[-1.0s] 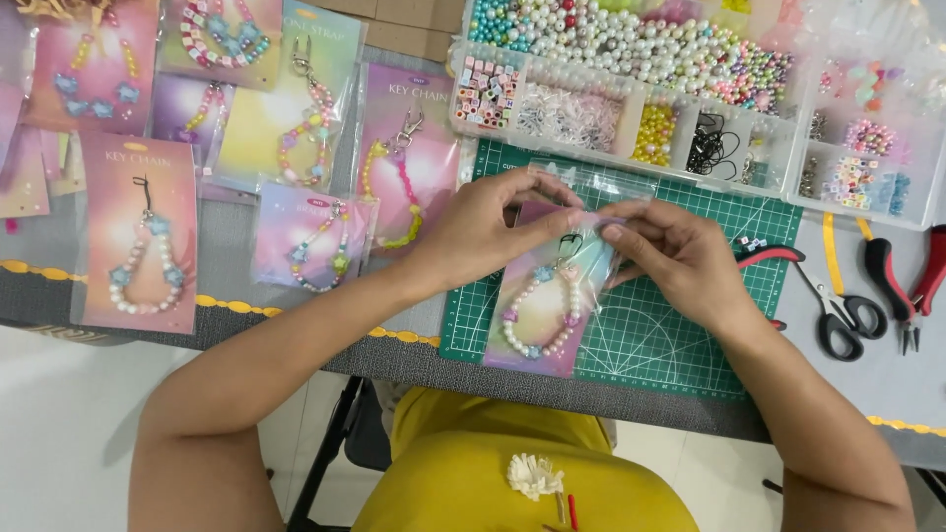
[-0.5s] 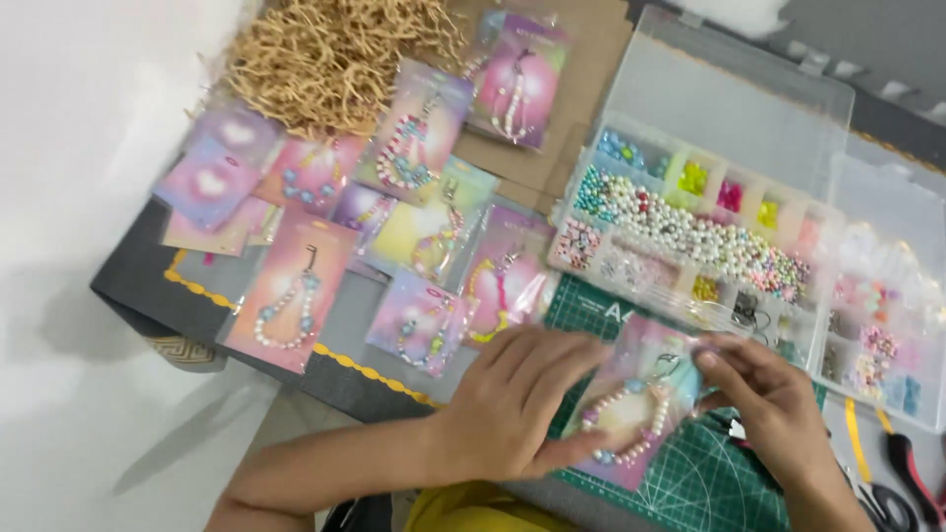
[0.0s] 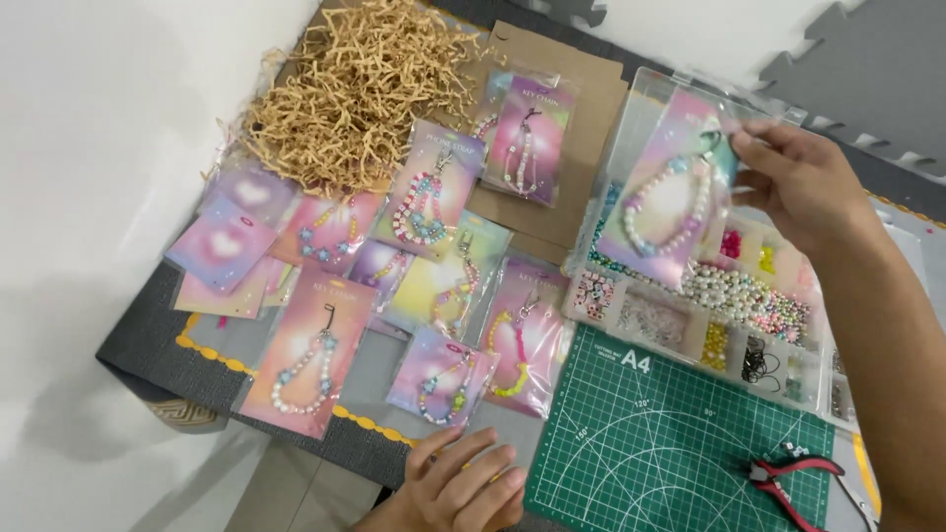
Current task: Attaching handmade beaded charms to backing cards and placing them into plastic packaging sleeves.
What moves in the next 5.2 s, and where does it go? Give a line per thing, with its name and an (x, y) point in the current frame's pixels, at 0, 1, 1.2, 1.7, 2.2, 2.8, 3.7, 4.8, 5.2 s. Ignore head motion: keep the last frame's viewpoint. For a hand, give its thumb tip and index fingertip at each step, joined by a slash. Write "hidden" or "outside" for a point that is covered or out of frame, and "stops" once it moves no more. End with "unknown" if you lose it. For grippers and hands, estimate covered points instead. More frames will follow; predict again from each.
packaged white pearl charm on pastel card: (673, 192) (572, 158) (573, 158) (574, 174) stops
packaged bead charm on magenta card: (529, 137) (529, 137) (529, 137) (516, 141) (542, 131) (529, 159) stops
left hand: (520, 492)/(518, 471) (505, 401)/(506, 386) (501, 396)/(502, 384) (502, 393)/(503, 381) (501, 390)/(501, 375) outside outside outside/(567, 529) (585, 523)/(589, 422)
right hand: (737, 141)/(720, 139) (618, 114)/(607, 116) (614, 115)/(609, 119) (516, 141)/(495, 126) (519, 155)/(514, 132) (621, 322)/(634, 332) (665, 492)/(656, 516) (688, 506)/outside (676, 487)/(668, 522)

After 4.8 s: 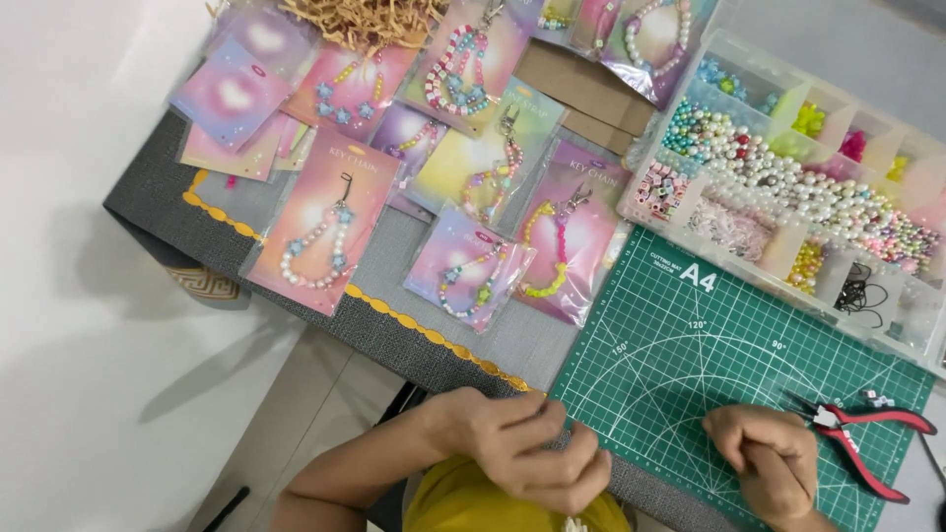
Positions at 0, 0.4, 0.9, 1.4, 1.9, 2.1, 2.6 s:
red-handled needle-nose pliers: (848, 429) (848, 429) (848, 429) (850, 429) outside outside (890, 422)
left hand: (597, 458)/(601, 447) (617, 447)/(638, 340) (615, 437)/(608, 317) (627, 416)/(608, 328) (780, 511)/(831, 385) outside/(852, 448) outside
right hand: (739, 448)/(741, 476) (737, 423)/(716, 460) (673, 485)/(686, 487) (884, 482)/(909, 470) outside outside (942, 481)/outside

